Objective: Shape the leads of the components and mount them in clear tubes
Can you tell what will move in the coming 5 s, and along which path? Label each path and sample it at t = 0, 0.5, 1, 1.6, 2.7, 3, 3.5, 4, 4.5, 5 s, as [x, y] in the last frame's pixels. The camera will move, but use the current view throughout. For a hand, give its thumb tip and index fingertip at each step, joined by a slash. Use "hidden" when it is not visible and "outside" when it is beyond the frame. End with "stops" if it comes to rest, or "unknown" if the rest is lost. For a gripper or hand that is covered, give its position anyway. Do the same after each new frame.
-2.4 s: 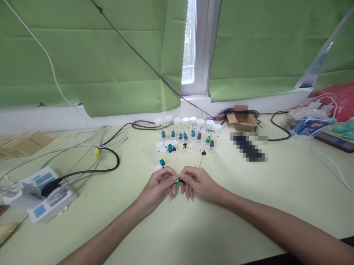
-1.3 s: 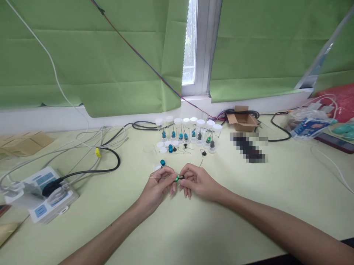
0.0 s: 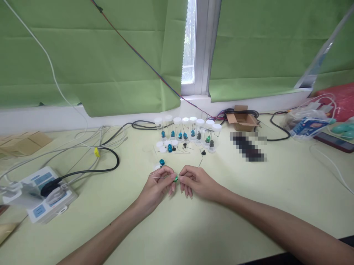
right hand: [178, 178]/[181, 182] [178, 178]/[181, 185] [178, 177]/[180, 183] [177, 179]/[179, 182] [179, 175]/[181, 181] [179, 174]/[181, 182] [177, 180]/[177, 178] [179, 176]/[180, 187] [179, 174]/[181, 176] [177, 179]/[181, 175]

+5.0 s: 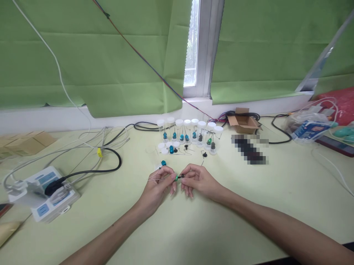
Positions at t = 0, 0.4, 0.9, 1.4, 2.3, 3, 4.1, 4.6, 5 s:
right hand: [179, 180]/[183, 177] [180, 178]/[182, 182] [180, 175]/[181, 181] [180, 180]/[181, 179] [180, 176]/[181, 181] [179, 179]/[180, 183] [180, 177]/[181, 184] stops

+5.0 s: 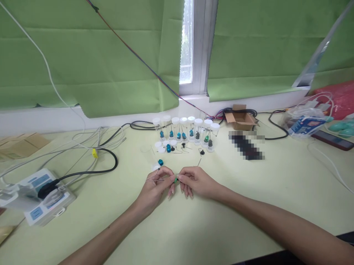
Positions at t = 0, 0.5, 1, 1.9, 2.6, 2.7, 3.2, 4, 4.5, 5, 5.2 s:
right hand: [176, 176]/[180, 185] [177, 174]/[178, 183] [176, 177]/[179, 180] [176, 177]/[178, 183] [176, 181]/[178, 182] [176, 180]/[178, 183] [175, 183]/[177, 185] [176, 187]/[176, 187] [176, 180]/[179, 185] stops

